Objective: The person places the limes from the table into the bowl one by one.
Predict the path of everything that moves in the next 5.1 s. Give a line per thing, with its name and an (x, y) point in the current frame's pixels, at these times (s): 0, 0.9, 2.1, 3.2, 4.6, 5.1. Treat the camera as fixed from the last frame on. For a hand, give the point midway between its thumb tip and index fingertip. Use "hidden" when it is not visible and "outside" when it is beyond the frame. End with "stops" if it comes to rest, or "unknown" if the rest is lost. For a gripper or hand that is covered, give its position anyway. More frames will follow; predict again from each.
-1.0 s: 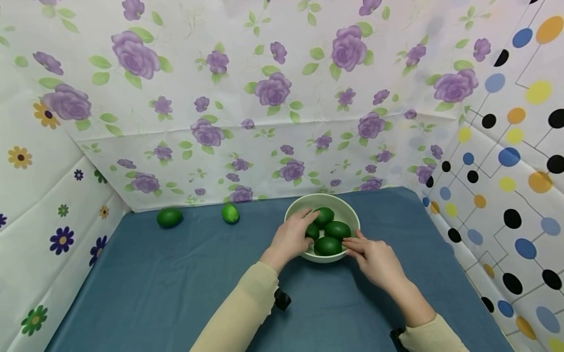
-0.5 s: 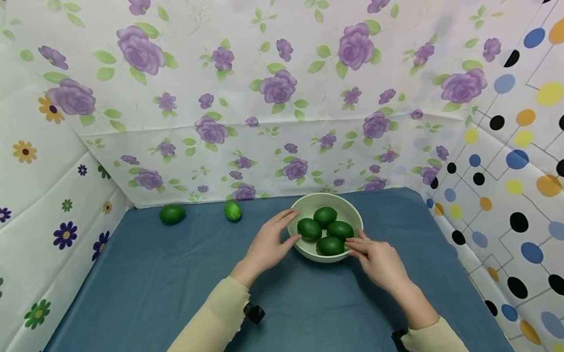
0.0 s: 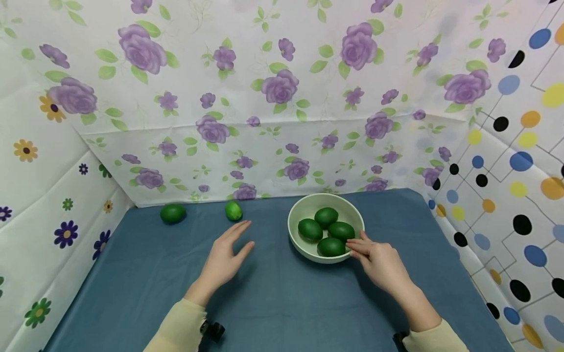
dark green lime: (173, 213) (173, 213) (173, 213) (175, 215) (168, 225) (169, 226)
left hand: (252, 231) (198, 226) (183, 217) (179, 211) (172, 223) (172, 222)

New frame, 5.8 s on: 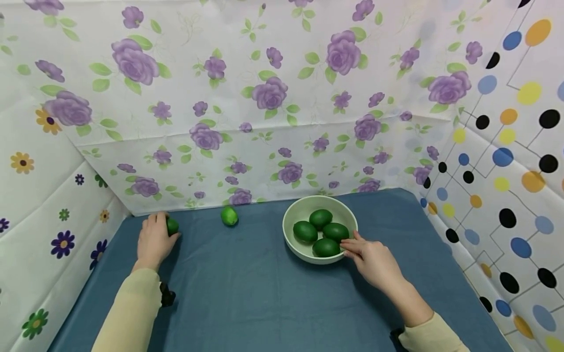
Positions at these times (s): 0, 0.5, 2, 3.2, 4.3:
dark green lime: (169, 226) (175, 226) (181, 228) (195, 230) (210, 227)
left hand: (173, 224) (179, 222) (185, 223) (199, 227) (215, 223)

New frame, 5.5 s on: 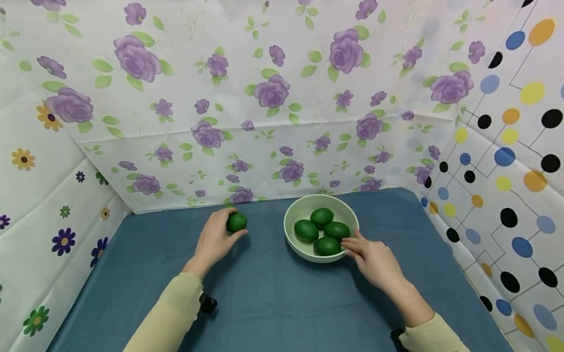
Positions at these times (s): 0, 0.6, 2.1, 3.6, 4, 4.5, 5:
dark green lime: (236, 223) (248, 224) (293, 225) (314, 228) (319, 228) stops
left hand: (241, 220) (252, 222) (296, 224) (316, 225) (321, 226) stops

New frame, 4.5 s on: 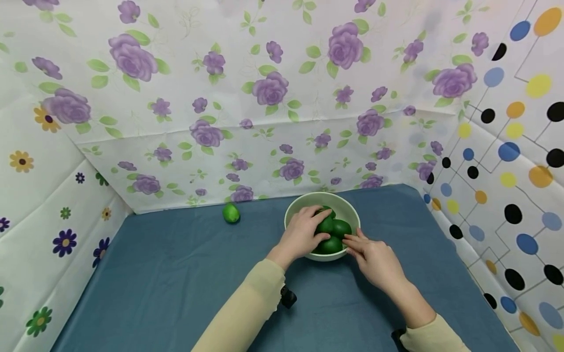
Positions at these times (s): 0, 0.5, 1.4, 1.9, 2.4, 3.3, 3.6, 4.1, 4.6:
left hand: (327, 222) (325, 221) (319, 217) (305, 212) (287, 211) (254, 216) (245, 216) (237, 210) (236, 206)

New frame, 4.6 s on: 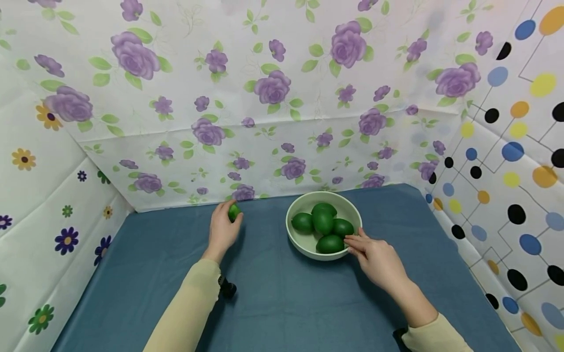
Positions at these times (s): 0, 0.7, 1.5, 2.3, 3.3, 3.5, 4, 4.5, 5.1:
small bright green lime: (233, 212) (233, 212) (234, 211) (232, 213) (239, 215) (242, 215) (249, 218) (258, 224) (281, 227)
left hand: (237, 205) (236, 206) (235, 206) (234, 207) (242, 209) (244, 210) (251, 213) (260, 219) (283, 223)

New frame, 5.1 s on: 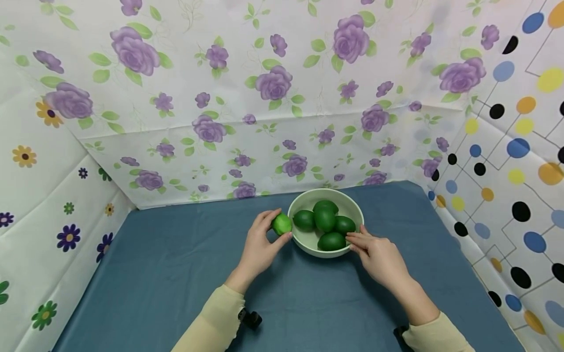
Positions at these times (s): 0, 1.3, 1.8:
small bright green lime: (282, 224) (309, 235) (308, 236)
left hand: (284, 220) (312, 229) (299, 229)

